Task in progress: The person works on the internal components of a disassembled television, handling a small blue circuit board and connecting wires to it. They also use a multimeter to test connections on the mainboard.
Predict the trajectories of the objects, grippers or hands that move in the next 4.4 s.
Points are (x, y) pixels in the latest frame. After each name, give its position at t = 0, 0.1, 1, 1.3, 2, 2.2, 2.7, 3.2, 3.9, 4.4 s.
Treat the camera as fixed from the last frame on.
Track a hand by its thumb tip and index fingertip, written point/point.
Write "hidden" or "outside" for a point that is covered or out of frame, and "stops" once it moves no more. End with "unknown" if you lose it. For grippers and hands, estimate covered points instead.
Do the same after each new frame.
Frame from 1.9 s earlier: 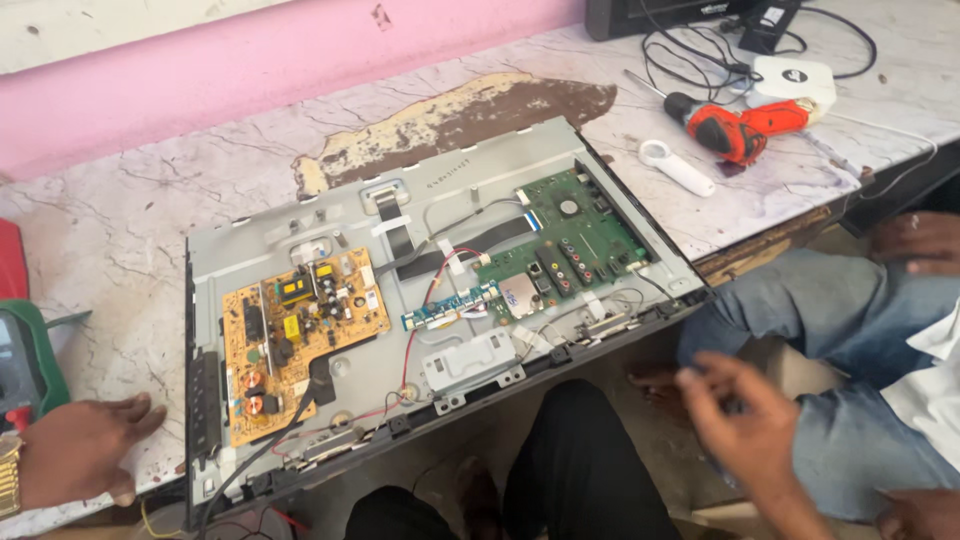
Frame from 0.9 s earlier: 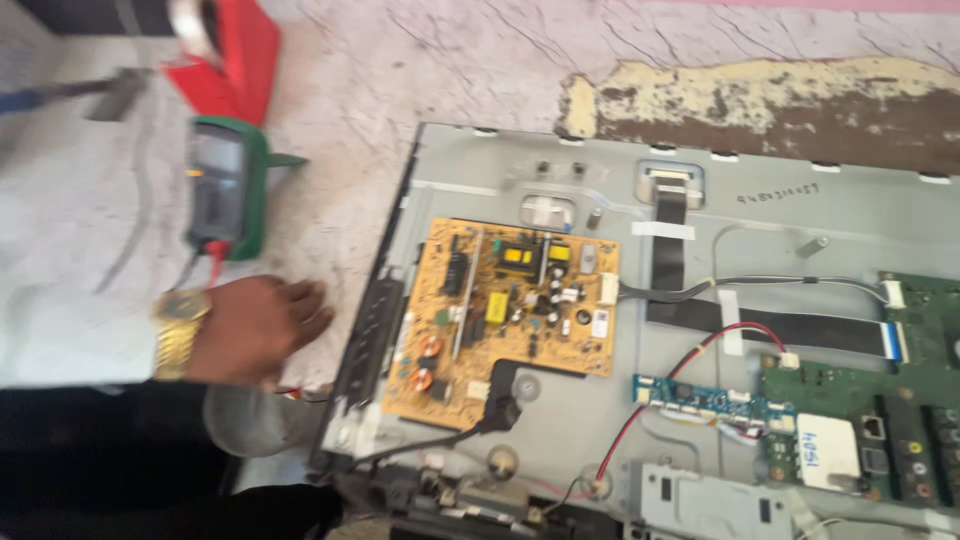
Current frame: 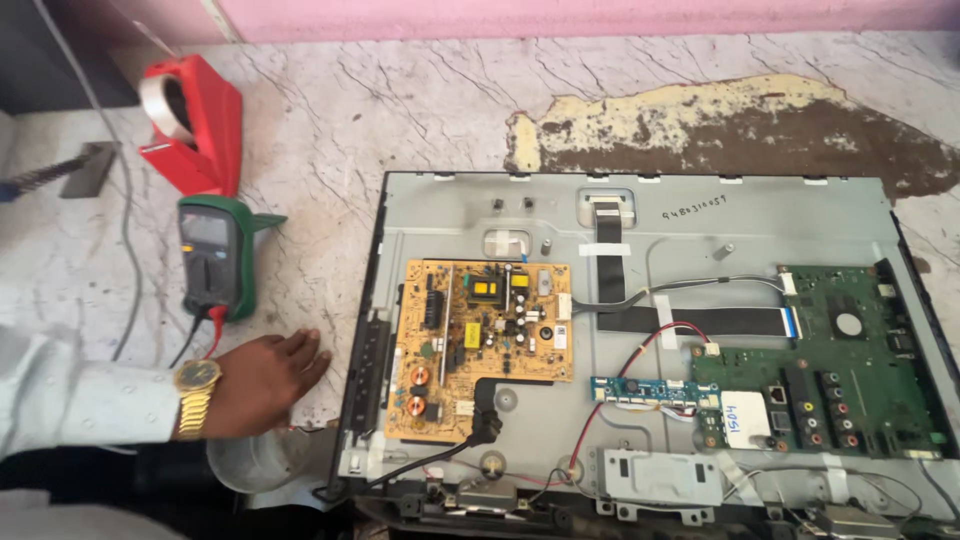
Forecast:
left hand: (280, 426)/(332, 350) (312, 451)/(343, 365) (442, 207)/(444, 205) (401, 195)/(447, 210) (309, 199)/(392, 196) stops
right hand: (796, 470)/(811, 458) (782, 429)/(800, 412) (789, 342)/(772, 290) (759, 269)/(725, 219) outside outside/(822, 515) (770, 434)/(751, 348) (752, 391)/(734, 338) (687, 399)/(707, 343) (684, 400)/(704, 340)

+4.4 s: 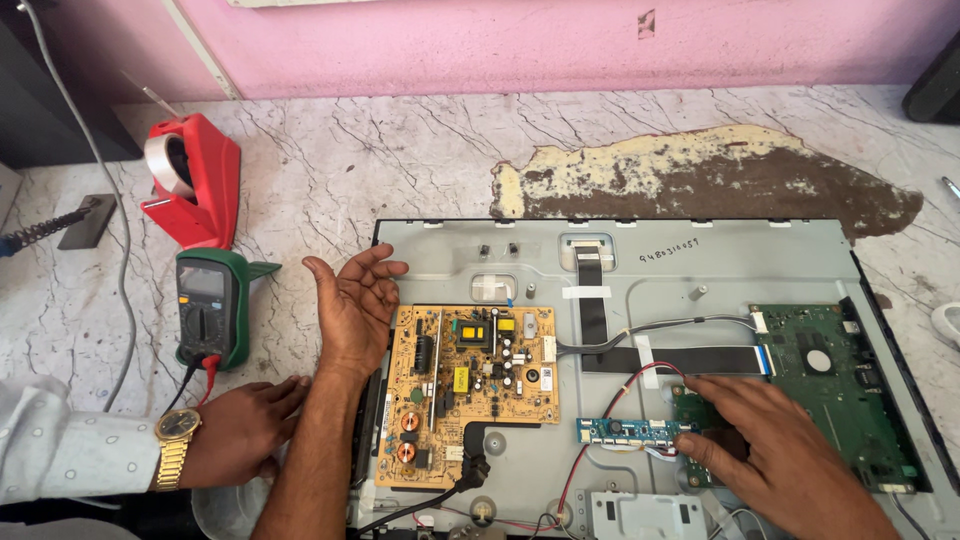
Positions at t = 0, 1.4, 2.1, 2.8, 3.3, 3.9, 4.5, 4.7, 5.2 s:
small blue circuit board: (634, 432) (634, 432) (634, 432) (639, 424) (625, 245) (538, 217) (527, 229) stops
left hand: (304, 260)/(389, 253) (300, 277)/(368, 274) (306, 257)/(382, 251) (329, 253)/(404, 253) (413, 251)/(421, 243) (501, 303)/(514, 277) (497, 289)/(503, 286) (488, 282)/(509, 277) (489, 285)/(508, 274)
right hand: (679, 441)/(693, 380) (685, 433)/(705, 370) (687, 436)/(696, 370) (655, 448)/(647, 413) (633, 278)/(622, 281) (543, 222)/(537, 229) (535, 227)/(524, 230) stops

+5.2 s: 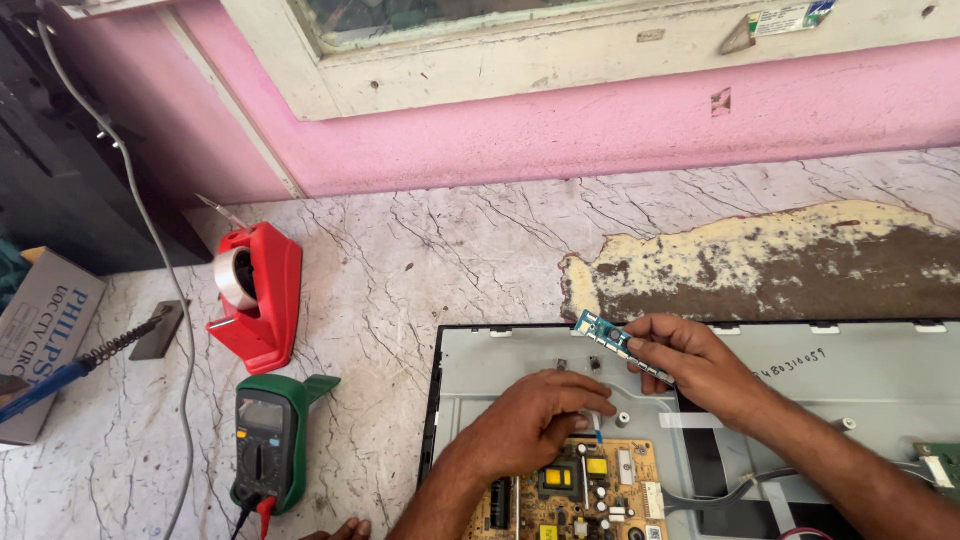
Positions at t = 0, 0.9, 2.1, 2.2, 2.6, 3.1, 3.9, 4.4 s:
small blue circuit board: (621, 343) (597, 363) (616, 371) (616, 374) (610, 371) (630, 385) stops
left hand: (586, 429)/(609, 416) (578, 378)/(570, 332) (587, 379)/(580, 341) (581, 373)/(576, 347) (570, 373)/(571, 332) (600, 404)/(605, 386) (595, 418)/(594, 379) (591, 411)/(594, 361)
right hand: (634, 344)/(620, 348) (618, 371)/(604, 363) (620, 373)/(605, 366) (618, 378)/(603, 369) (622, 374)/(606, 368) (630, 376)/(611, 379) (637, 362)/(616, 380) (632, 363)/(612, 382)

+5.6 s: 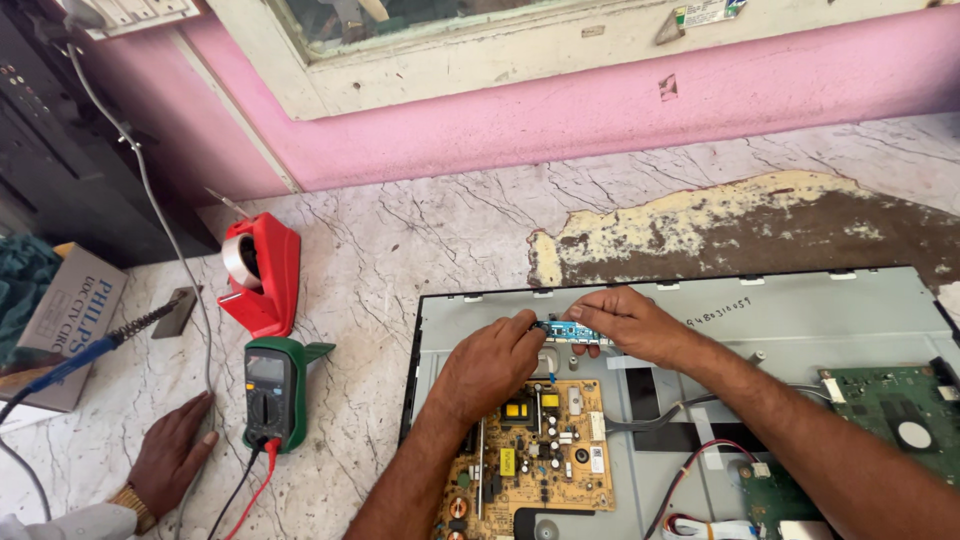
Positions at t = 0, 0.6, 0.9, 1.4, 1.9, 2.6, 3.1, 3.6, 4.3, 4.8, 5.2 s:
small blue circuit board: (573, 332) (571, 333) (572, 334) (565, 325) (571, 317) stops
thin white ribbon cable with blue tip: (552, 376) (552, 376) (552, 376) (552, 376) (554, 379) (552, 346) (547, 339) (552, 376) (556, 377) (552, 364) (542, 361)
left hand: (530, 354)/(537, 332) (530, 355)/(534, 335) (528, 355)/(533, 337) (514, 345)/(517, 334) (542, 380)/(561, 364) (554, 354)/(548, 353) (552, 351)/(544, 344) (550, 358)/(540, 351) (546, 383)/(567, 367) (553, 365)/(560, 354) (529, 365)/(560, 333)
right hand: (575, 312)/(562, 329) (574, 315)/(563, 332) (576, 315)/(563, 331) (577, 319)/(561, 320) (583, 311)/(568, 314) stops

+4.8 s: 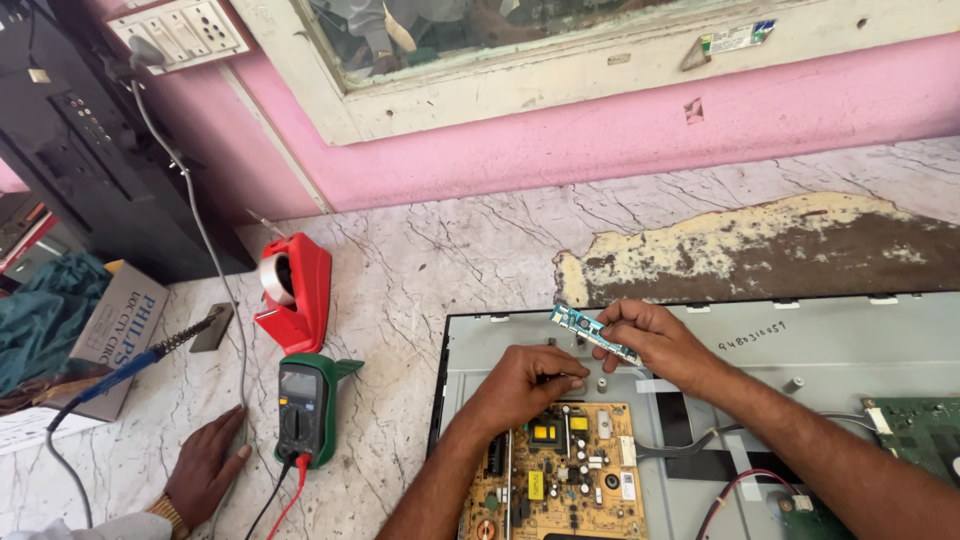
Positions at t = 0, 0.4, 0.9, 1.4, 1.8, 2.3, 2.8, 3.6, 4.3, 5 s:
thin white ribbon cable with blue tip: (578, 384) (567, 381) (562, 373) (565, 377) (570, 382) (573, 382) (563, 354) stops
left hand: (579, 386)/(587, 374) (555, 385)/(586, 353) (559, 366)/(574, 352) (559, 372)/(569, 362) (563, 383)/(567, 368) (565, 382)/(565, 365) (555, 355)/(537, 342) stops
right hand: (608, 329)/(596, 333) (608, 329)/(596, 334) (608, 328)/(596, 334) (609, 330)/(597, 335) (609, 330)/(597, 334) (610, 333)/(597, 337) (605, 347)/(599, 345) (603, 355)/(598, 351) stops

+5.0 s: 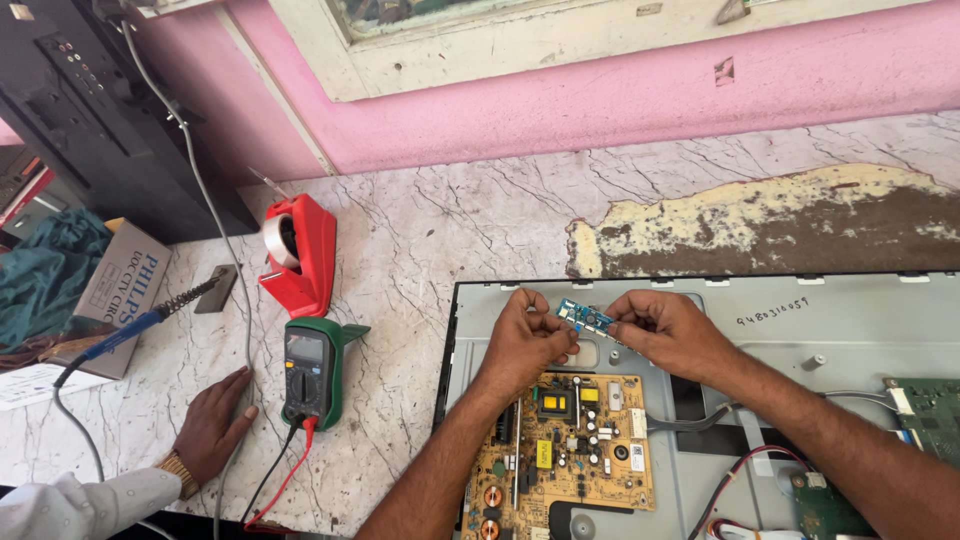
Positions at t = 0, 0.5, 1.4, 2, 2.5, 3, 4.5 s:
left hand: (571, 331)/(549, 311) (570, 331)/(549, 310) (572, 335)/(566, 298) (574, 332)/(571, 305) (572, 331)/(571, 305) (572, 334)/(572, 303) (555, 323)/(556, 301)
right hand: (614, 330)/(609, 325) (614, 331)/(609, 326) (613, 335)/(607, 330) (612, 336)/(606, 332) (610, 337)/(603, 332) (608, 339)/(602, 333) (629, 360)/(612, 323)

